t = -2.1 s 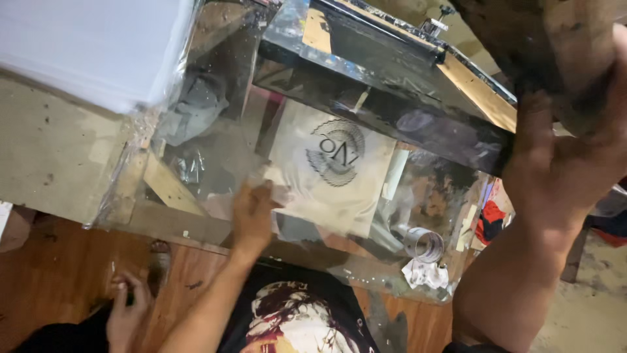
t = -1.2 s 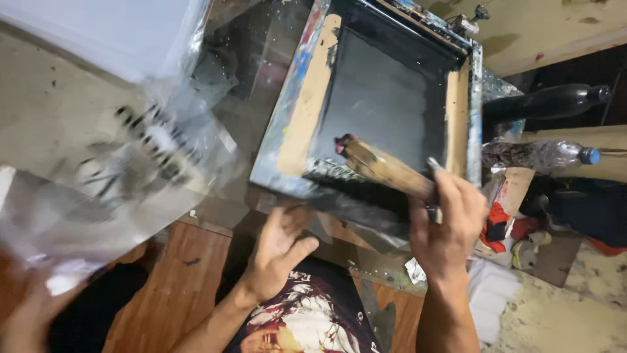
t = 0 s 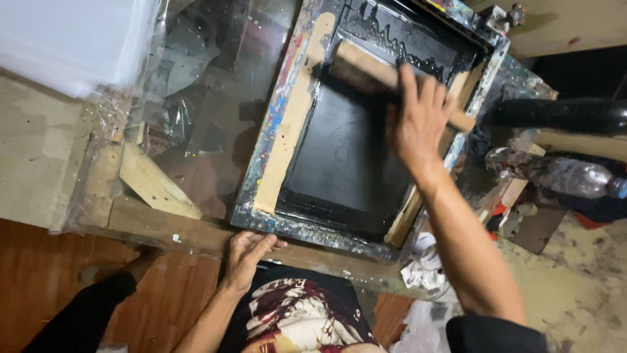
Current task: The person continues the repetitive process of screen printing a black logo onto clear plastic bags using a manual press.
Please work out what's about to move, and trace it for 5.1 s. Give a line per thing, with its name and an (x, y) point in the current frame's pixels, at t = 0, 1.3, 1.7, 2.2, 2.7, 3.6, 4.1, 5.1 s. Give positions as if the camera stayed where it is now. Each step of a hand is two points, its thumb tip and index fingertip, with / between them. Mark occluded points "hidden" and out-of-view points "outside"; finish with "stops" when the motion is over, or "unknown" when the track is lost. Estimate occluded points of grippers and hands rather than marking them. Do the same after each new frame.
wooden squeegee: (400, 88) outside outside outside (598, 116) (373, 238) (398, 127) (365, 192)
hinged screen printing frame: (370, 127) (471, 83) (476, 99) (464, 108) (438, 99) (378, 131) (375, 127) (375, 132)
clear plastic bag: hidden (347, 156) (350, 162) (350, 165) (103, 99) (68, 103) stops
left hand: (277, 242)/(281, 247) (274, 211)/(255, 185) (287, 215)/(287, 209) (275, 204)/(279, 189) outside (279, 260)/(270, 233) (281, 255)/(259, 253) (276, 237)/(267, 222)
right hand: (389, 110)/(406, 71) outside outside outside (611, 212)/(578, 267) (374, 254)/(368, 231) (391, 145)/(393, 111) (365, 207)/(357, 184)

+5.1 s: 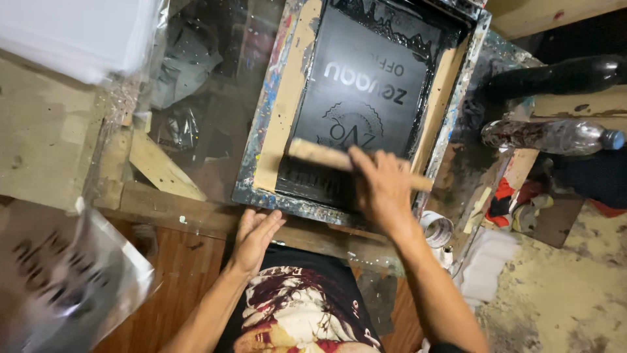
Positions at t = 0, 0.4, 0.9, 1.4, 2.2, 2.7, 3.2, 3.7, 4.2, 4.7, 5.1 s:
wooden squeegee: (360, 167) (350, 173) (366, 73) (401, 73) (570, 114) (608, 101) (624, 68) outside (415, 197) (410, 21) (392, 59)
hinged screen printing frame: (364, 108) (356, 113) (342, 101) (369, 96) (505, 145) (530, 156) (530, 123) (475, 99) (393, 102) (364, 102) (364, 102)
clear plastic bag: (333, 161) (333, 161) (333, 161) (333, 161) (333, 161) (355, 164) (361, 163) (204, 153) (16, 335) (16, 335) hidden
left hand: (278, 221)/(269, 209) (273, 213)/(273, 216) (263, 221)/(264, 221) (281, 228)/(253, 251) (274, 203)/(252, 169) (275, 181)/(271, 178) (279, 184)/(286, 176) (75, 179)/(53, 154) (305, 264)/(295, 230) (288, 231)/(275, 234) (288, 230)/(269, 236)
right hand: (361, 183)/(351, 159) (348, 189)/(342, 165) (364, 94)/(358, 58) (398, 88)/(394, 58) (586, 157)/outside (611, 126)/outside (600, 138)/outside (606, 144)/outside (429, 217)/(445, 196) (406, 50)/(406, 9) (393, 82)/(384, 44)

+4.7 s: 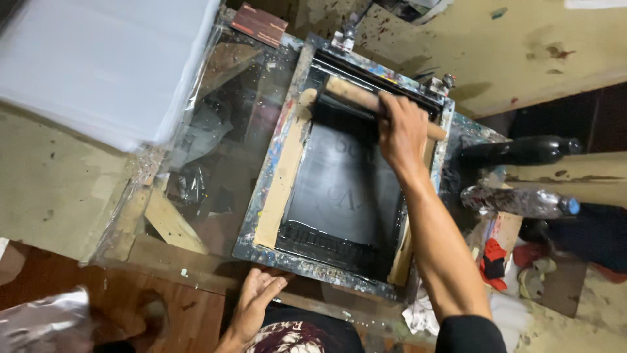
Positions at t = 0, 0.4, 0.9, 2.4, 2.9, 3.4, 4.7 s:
wooden squeegee: (384, 108) (373, 134) (349, 240) (437, 240) hidden hidden (551, 173)
hinged screen printing frame: (348, 167) (348, 167) (348, 167) (372, 157) hidden hidden (406, 144)
clear plastic bag: hidden hidden hidden hidden (330, 202) (332, 196) (148, 166)
left hand: (282, 286)/(269, 289) (282, 285)/(263, 290) (279, 272)/(276, 270) (317, 313)/(319, 267) (267, 241)/(258, 227) (282, 238)/(275, 223) (195, 265)/(155, 248)
right hand: (383, 128)/(381, 100) (375, 153)/(366, 124) (348, 255)/(344, 228) (451, 258)/(482, 244) unknown

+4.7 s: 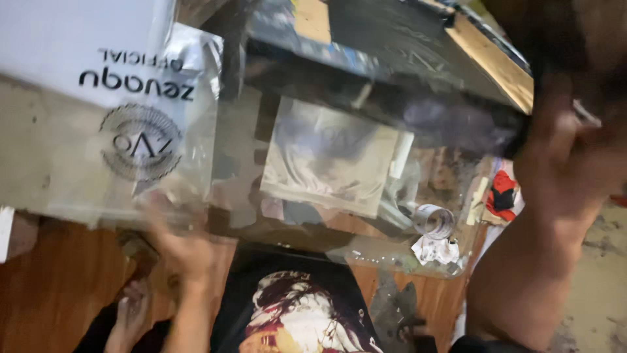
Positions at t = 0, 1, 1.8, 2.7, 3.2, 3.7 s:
wooden squeegee: (568, 44) (346, 176) (366, 31) (548, 30) (557, 5) outside
hinged screen printing frame: (402, 59) (351, 111) (344, 102) (400, 65) (410, 56) (419, 48)
clear plastic bag: (132, 123) (67, 275) hidden hidden hidden hidden
clear plastic bag: (331, 157) (331, 157) (331, 157) (331, 157) (331, 133) (332, 136)
left hand: (195, 214)/(151, 201) (279, 221)/(277, 219) (283, 223)/(288, 225) (292, 197)/(263, 159) (275, 183)/(272, 183) (279, 191)/(280, 183)
right hand: (567, 77)/(596, 54) (347, 195)/(339, 168) (361, 60)/(363, 15) (560, 110)/(575, 88) unknown

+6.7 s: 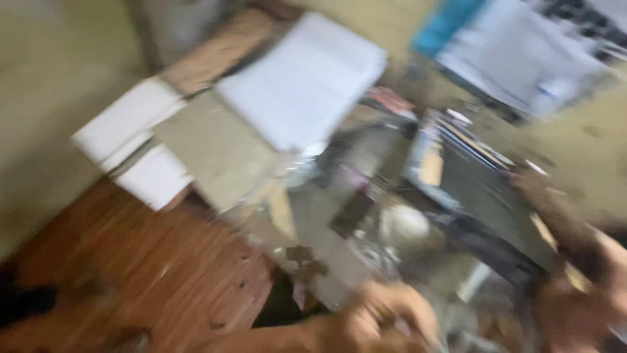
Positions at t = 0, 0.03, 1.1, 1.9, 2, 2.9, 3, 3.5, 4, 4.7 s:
wooden squeegee: (558, 221) (570, 232) (481, 165) (454, 196) (446, 223) (460, 190) (469, 171) (459, 257) (429, 266) (400, 273)
hinged screen printing frame: (485, 201) (487, 200) (440, 201) (440, 201) (440, 201) (440, 201) (440, 201) (453, 205) (459, 213) (436, 213)
left hand: (423, 341)/(428, 340) (406, 312)/(409, 308) (340, 279)/(325, 284) (346, 274)/(330, 281) (348, 273)/(329, 280) (353, 272)/(334, 279) (353, 269)/(335, 276) (354, 267)/(350, 271) (380, 281)/(376, 288) (353, 271)/(352, 261)
right hand: (550, 260)/(531, 188) (555, 261)/(545, 210) (481, 180)/(486, 158) (456, 199)/(456, 189) (446, 225)/(447, 216) (467, 200)/(463, 181) (467, 181)/(470, 161) (482, 272)/(485, 246) (444, 280)/(439, 263) (577, 308)/outside

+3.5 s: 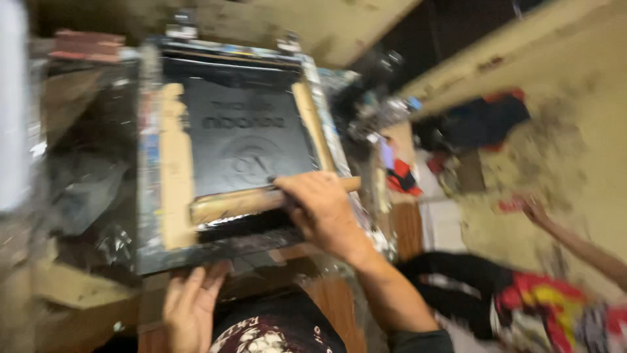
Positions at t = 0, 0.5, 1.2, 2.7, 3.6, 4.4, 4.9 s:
wooden squeegee: (274, 201) (257, 229) (246, 245) stops
clear bottle with blue cap: (384, 118) (384, 118) (384, 118) (310, 65) (297, 62) (318, 78) (318, 104)
left hand: (201, 280)/(198, 291) (231, 274)/(231, 285) (213, 270)/(205, 262) (233, 263)/(240, 260) (230, 266)/(234, 269) (226, 267)/(227, 267) (218, 271)/(213, 263)
right hand: (293, 209)/(279, 188) (268, 246)/(256, 231) (377, 154)/(407, 142) (308, 72)/(311, 75) (292, 65)/(299, 73) (317, 80)/(317, 85) (329, 130)/(333, 99)

